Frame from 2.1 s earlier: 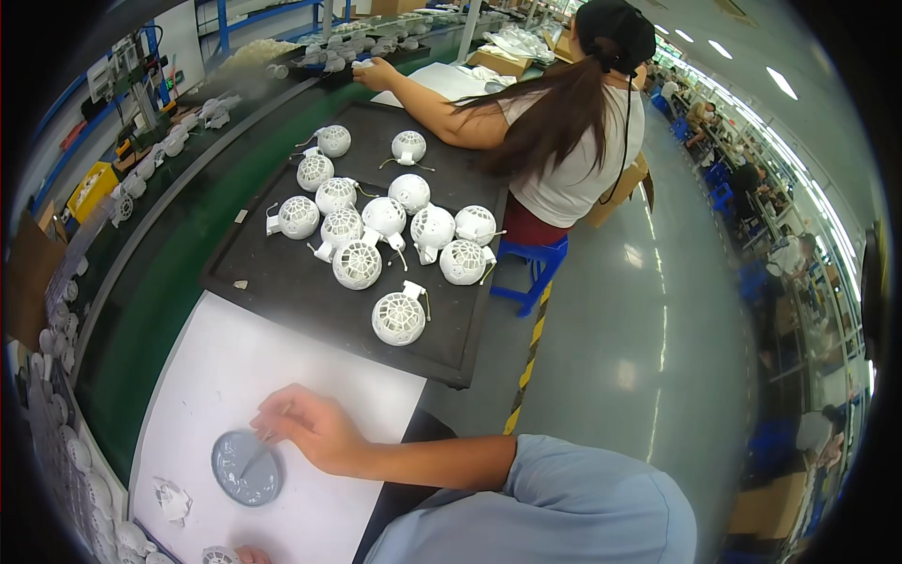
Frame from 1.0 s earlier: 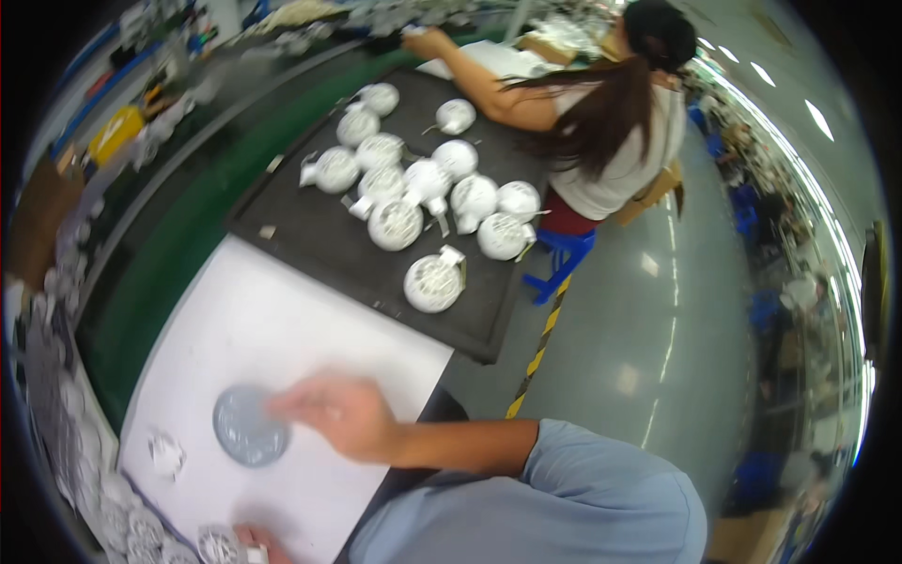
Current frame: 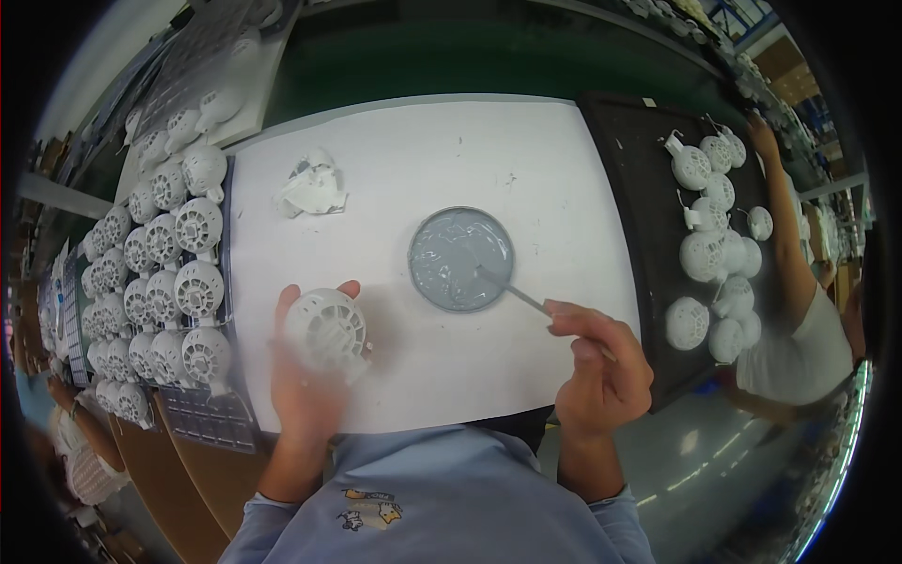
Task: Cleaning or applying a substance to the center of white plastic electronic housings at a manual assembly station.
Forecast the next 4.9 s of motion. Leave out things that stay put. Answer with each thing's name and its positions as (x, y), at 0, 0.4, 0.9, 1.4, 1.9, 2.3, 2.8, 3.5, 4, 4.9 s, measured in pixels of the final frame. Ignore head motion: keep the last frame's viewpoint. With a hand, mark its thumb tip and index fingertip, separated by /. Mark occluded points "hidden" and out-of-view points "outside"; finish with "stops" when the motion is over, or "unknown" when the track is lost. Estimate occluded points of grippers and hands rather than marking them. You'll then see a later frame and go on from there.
thin metal spatula: (536, 305) (546, 283) (534, 253) (535, 249) (502, 295) (496, 309) (567, 251) (538, 254) (504, 278) (559, 296)
round white plastic housing: (327, 330) (340, 313) (329, 296) (350, 303) (389, 318) (377, 315) (196, 379) (161, 411) stops
left hand: (257, 337)/(288, 280) (300, 317)/(307, 260) (319, 320)/(295, 240) (350, 345)/(322, 252) (368, 359)/(371, 265) (365, 359)/(364, 262) (216, 450)/(186, 308) (173, 435)/(151, 388) (114, 397)/(102, 367) (683, 250)/(715, 265)
right hand: (589, 331)/(585, 308) (615, 290)/(613, 279) (615, 265)/(605, 246) (624, 266)/(606, 249) (619, 303)/(608, 275) (612, 320)/(603, 293) (647, 281)/(627, 262) (612, 267)/(598, 248) (592, 280)/(583, 265) (580, 298)/(573, 280)

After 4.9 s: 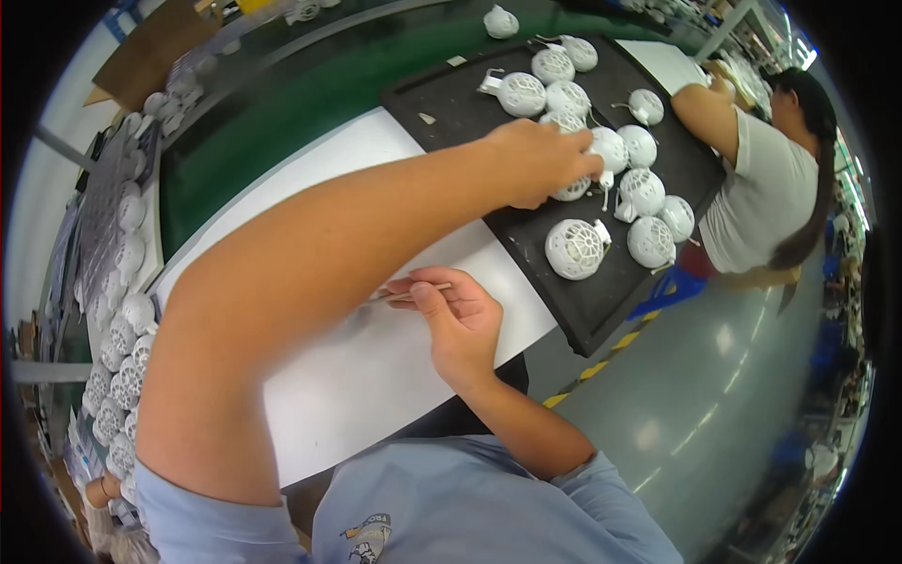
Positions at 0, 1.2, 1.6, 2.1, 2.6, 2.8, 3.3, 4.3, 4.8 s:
thin metal spatula: (399, 295) (330, 317) (360, 324) (392, 262) (377, 265) (391, 255) (360, 329) (379, 321) (403, 262)
round white plastic housing: (568, 178) (233, 415) (237, 403) (237, 403) (241, 394) (248, 389) (254, 395) (248, 398) (170, 550)
left hand: (543, 180)/(589, 174) (267, 440)/(204, 404) (273, 427)/(213, 393) (271, 430)/(211, 388) (276, 420)/(219, 379) (287, 418)/(226, 372) (295, 431)/(236, 366) (285, 430)/(229, 374) (192, 545)/(148, 532)
right hand: (419, 287)/(409, 274) (375, 325)/(351, 310) (421, 311)/(418, 285) (459, 238)/(455, 227) (452, 246)/(440, 237) (466, 242)/(449, 236) (444, 294)/(426, 275) (449, 298)/(433, 281) (458, 244)/(458, 228)

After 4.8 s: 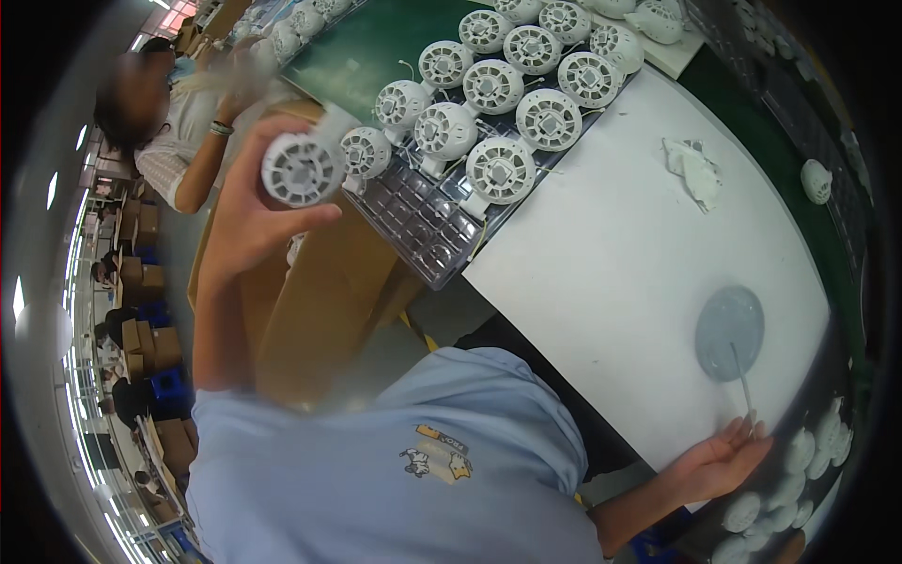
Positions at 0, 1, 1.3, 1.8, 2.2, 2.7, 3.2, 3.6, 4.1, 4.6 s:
thin metal spatula: (743, 385) (732, 397) (738, 383) (737, 393) (737, 381) (759, 389) (752, 391) (743, 404) (740, 392) (748, 376)
round white plastic housing: (302, 169) (409, 182) stops
round white plastic housing: (816, 180) (816, 180) (816, 180) (772, 104) (687, 273) (612, 285) (620, 274) (619, 280) (623, 281) (628, 285)
left hand: (340, 208)/(310, 119) (384, 198)/(399, 212) (680, 42)/(724, 70) (766, 122)/(784, 98) (658, 343)/(756, 267) (621, 348)/(638, 252) (631, 322)/(638, 229) (630, 331)/(643, 246) (633, 332)/(637, 251) (638, 336)/(642, 249)
right hand: (765, 447)/(765, 429) (753, 451)/(760, 439) (755, 451)/(760, 437) (751, 442)/(754, 428) (747, 456)/(755, 442) (772, 471)/(779, 451) (761, 445)/(770, 434) (752, 463)/(766, 451) (771, 452)/(769, 439) (767, 438)/(767, 424)

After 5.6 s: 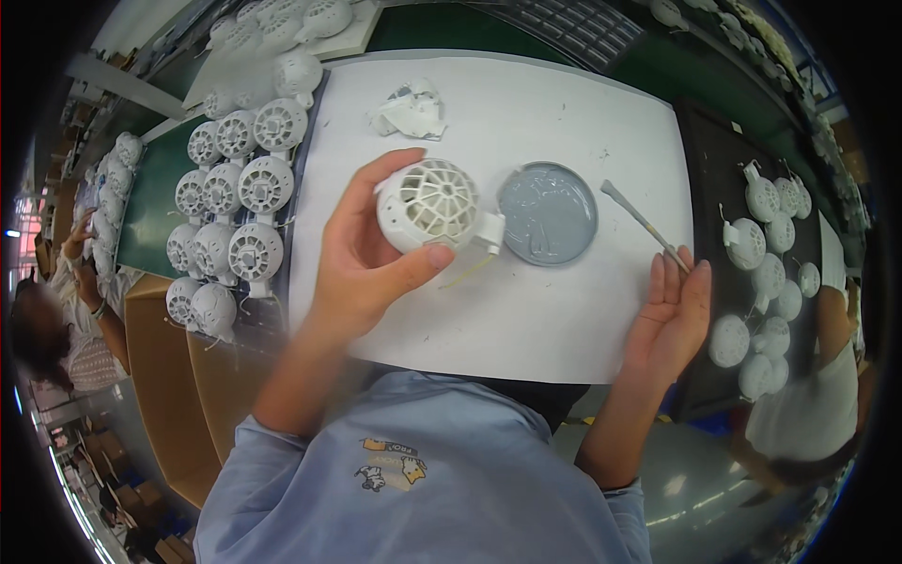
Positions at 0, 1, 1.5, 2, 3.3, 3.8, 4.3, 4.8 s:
thin metal spatula: (647, 226) (619, 225) (625, 224) (618, 222) (555, 257) (531, 265) (618, 242) (594, 233)
round white plastic housing: (428, 207) (416, 239) (444, 235) (450, 247) (444, 240) (430, 241) (378, 260) (217, 348)
left hand: (449, 254)/(416, 150) (445, 286)/(411, 182) (477, 286)/(449, 188) (441, 247)/(457, 200) (475, 296)/(446, 185) (462, 300)/(429, 186) (400, 328)/(372, 202) (246, 366)/(200, 322)
right hand: (707, 277)/(695, 260) (695, 281)/(690, 264) (698, 275)/(691, 258) (690, 271)/(685, 253) (662, 296)/(667, 269) (645, 295)/(645, 272) (700, 290)/(695, 268) (672, 266)/(669, 250)

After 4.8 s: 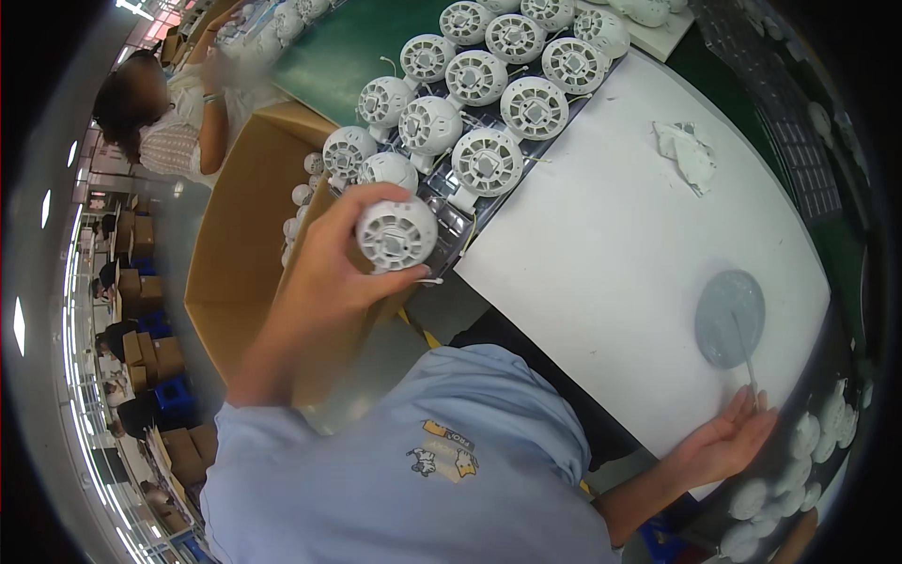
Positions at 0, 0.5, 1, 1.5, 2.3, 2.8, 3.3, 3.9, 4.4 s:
thin metal spatula: (746, 358) (752, 374) (767, 406) stops
round white plastic housing: (348, 152) (348, 152) (348, 152) (348, 152) (348, 154) (357, 158) (431, 355) hidden hidden
round white plastic housing: (388, 172) (388, 172) (388, 172) (388, 172) (385, 177) (390, 178) (467, 360) hidden hidden
round white plastic housing: (396, 233) (435, 227) (432, 220) (432, 220) (432, 212) (436, 208) (505, 366) hidden hidden
clear plastic tray of white housings: (468, 116) (468, 116) (468, 116) (465, 111) (461, 104) (461, 96) (486, 91) stops
left hand: (419, 272)/(395, 194) (424, 274)/(438, 195) (380, 274)/(366, 281) (336, 268)/(367, 244) (337, 255)/(350, 235) (357, 227)/(369, 214) (551, 421)/(538, 377) (660, 232)/(644, 240) (720, 93)/(744, 100)
right hand: (769, 419)/(769, 405) (771, 429)/(778, 417) (759, 437)/(807, 423) (623, 118)/(643, 118) (600, 102)/(610, 90) (566, 97)/(576, 72) (679, 174)/(662, 122) (820, 439)/(854, 376) (747, 459)/(765, 454)

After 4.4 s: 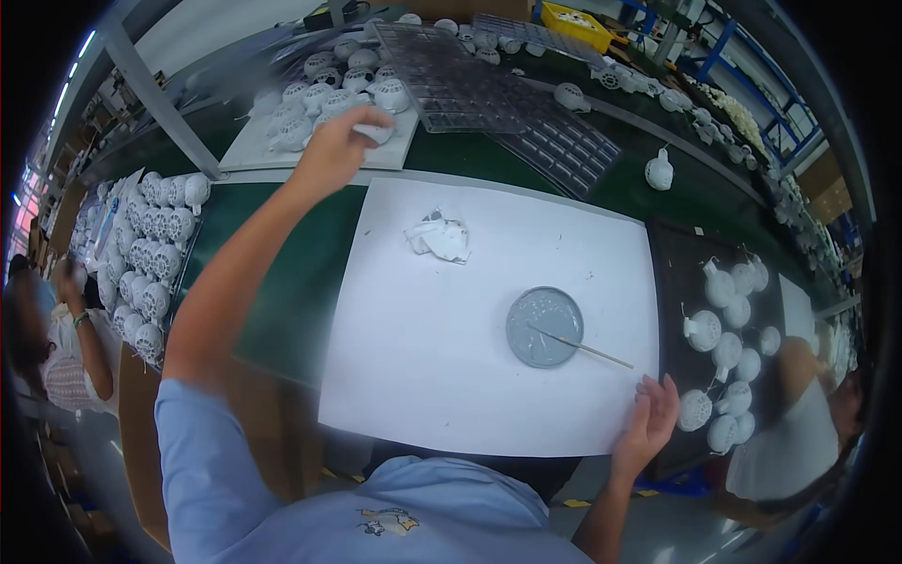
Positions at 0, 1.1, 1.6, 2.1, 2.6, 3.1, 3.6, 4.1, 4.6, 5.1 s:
thin metal spatula: (581, 347) (581, 347) (581, 347) (510, 347) (521, 324) (532, 297) (526, 321) (528, 338) (522, 342) (523, 344)
empty clear plastic tray: (448, 82) (308, 322) (272, 275) (213, 192) stops
empty clear plastic tray: (561, 141) (561, 141) (561, 141) (561, 141) (561, 141) (561, 141) (561, 141) (561, 141) (498, 96) (271, 68)
left hand: (359, 136)/(386, 123) (220, 401)/(215, 367) (201, 363)/(205, 336) (251, 163)/(269, 140) (291, 180)/(307, 165) (245, 159)/(264, 144) (460, 130)/(488, 119) (554, 152)/(573, 120) (441, 81)/(412, 62) (234, 36)/(233, 37)
right hand: (647, 400)/(667, 379) (644, 382)/(662, 358) (627, 395)/(650, 367) (550, 379)/(589, 336) (504, 301)/(504, 264) (607, 281)/(597, 254) (582, 324)/(577, 306) (581, 353)/(572, 344) (580, 359)/(568, 352) (587, 361)/(576, 353)

